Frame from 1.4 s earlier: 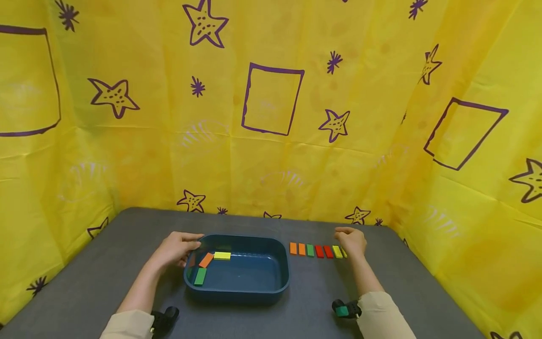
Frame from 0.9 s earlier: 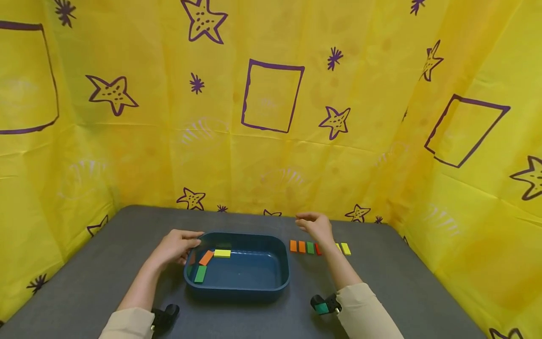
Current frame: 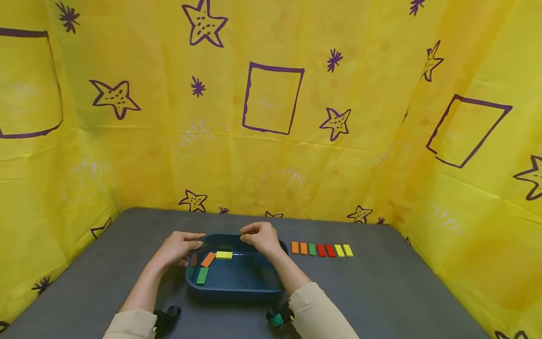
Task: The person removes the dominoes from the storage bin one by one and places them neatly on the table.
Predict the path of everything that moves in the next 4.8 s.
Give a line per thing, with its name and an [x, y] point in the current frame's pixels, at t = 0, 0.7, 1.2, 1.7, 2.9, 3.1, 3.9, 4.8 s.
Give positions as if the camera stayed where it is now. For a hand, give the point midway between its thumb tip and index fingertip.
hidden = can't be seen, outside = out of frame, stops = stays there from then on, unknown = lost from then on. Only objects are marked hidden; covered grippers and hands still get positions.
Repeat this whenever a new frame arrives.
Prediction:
yellow domino: [224, 254] [224, 254] [222, 256] [223, 257] [236, 240] [244, 234] [279, 222] [323, 226]
right hand: [237, 236] [223, 251] [222, 259] [223, 261] [236, 244] [243, 237] [280, 228] [324, 231]

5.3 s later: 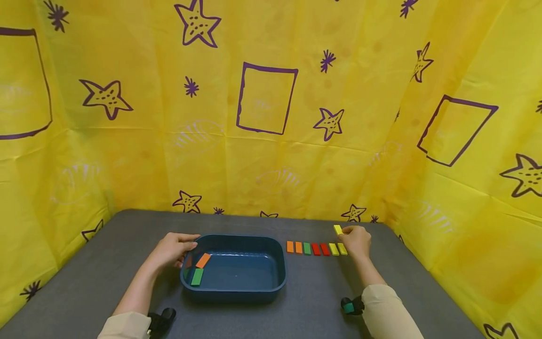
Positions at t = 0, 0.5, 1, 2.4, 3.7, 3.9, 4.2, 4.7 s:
yellow domino: [339, 230] [348, 239] [351, 246] stops
right hand: [340, 235] [351, 244] [353, 252] [354, 252] [297, 226] [284, 227] [264, 228] [223, 240]

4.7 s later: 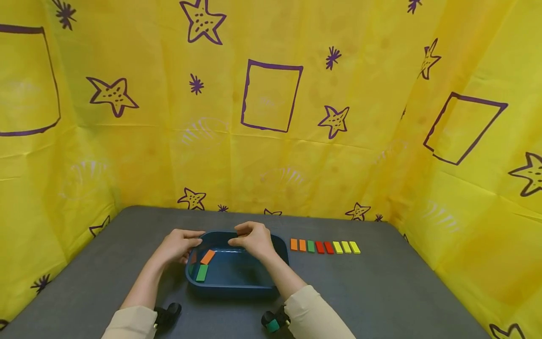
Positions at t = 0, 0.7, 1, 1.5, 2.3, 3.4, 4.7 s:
green domino: [202, 272] [202, 272] [203, 273] [203, 273] [203, 275] [227, 235] [276, 219]
right hand: [227, 237] [196, 269] [197, 274] [198, 277] [198, 277] [222, 236] [273, 219]

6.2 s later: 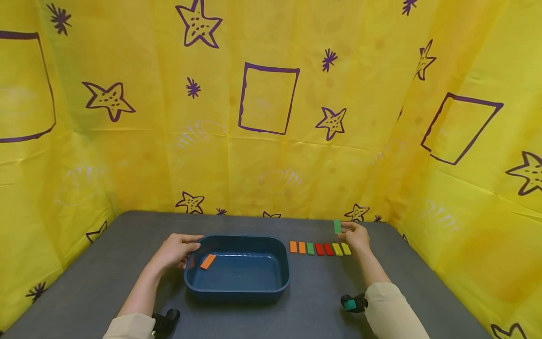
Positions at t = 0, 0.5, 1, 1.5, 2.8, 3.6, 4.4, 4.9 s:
green domino: [337, 227] [353, 232] [361, 239] [362, 246] [361, 248] hidden [362, 248] [362, 248]
right hand: [339, 232] [356, 239] [364, 247] [366, 253] [368, 255] [338, 235] [282, 229] [252, 229]

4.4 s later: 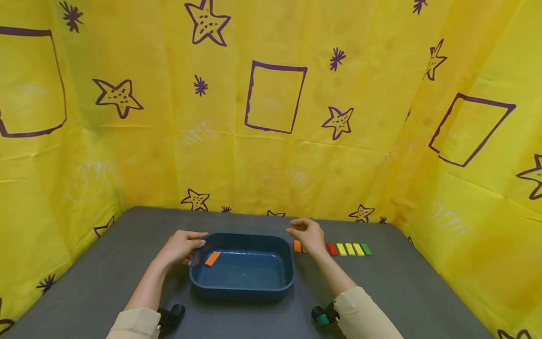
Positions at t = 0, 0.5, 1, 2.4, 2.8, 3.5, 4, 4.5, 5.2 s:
orange domino: [213, 258] [213, 258] [213, 258] [212, 259] [213, 259] [214, 244] [232, 231] [258, 217] [308, 213]
right hand: [287, 228] [257, 227] [231, 237] [208, 265] [208, 266] [209, 247] [228, 232] [257, 221] [308, 218]

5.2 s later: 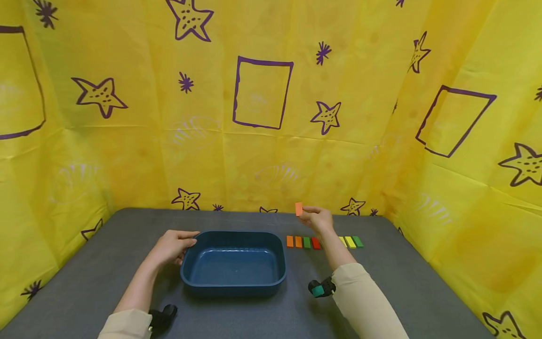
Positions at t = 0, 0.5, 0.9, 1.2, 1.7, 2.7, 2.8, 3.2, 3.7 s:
orange domino: [299, 209] [333, 218] [348, 223] [358, 228] [366, 233] [366, 239] [365, 239] [366, 240] hidden
right hand: [299, 213] [334, 223] [350, 228] [360, 233] [370, 239] [371, 245] stops

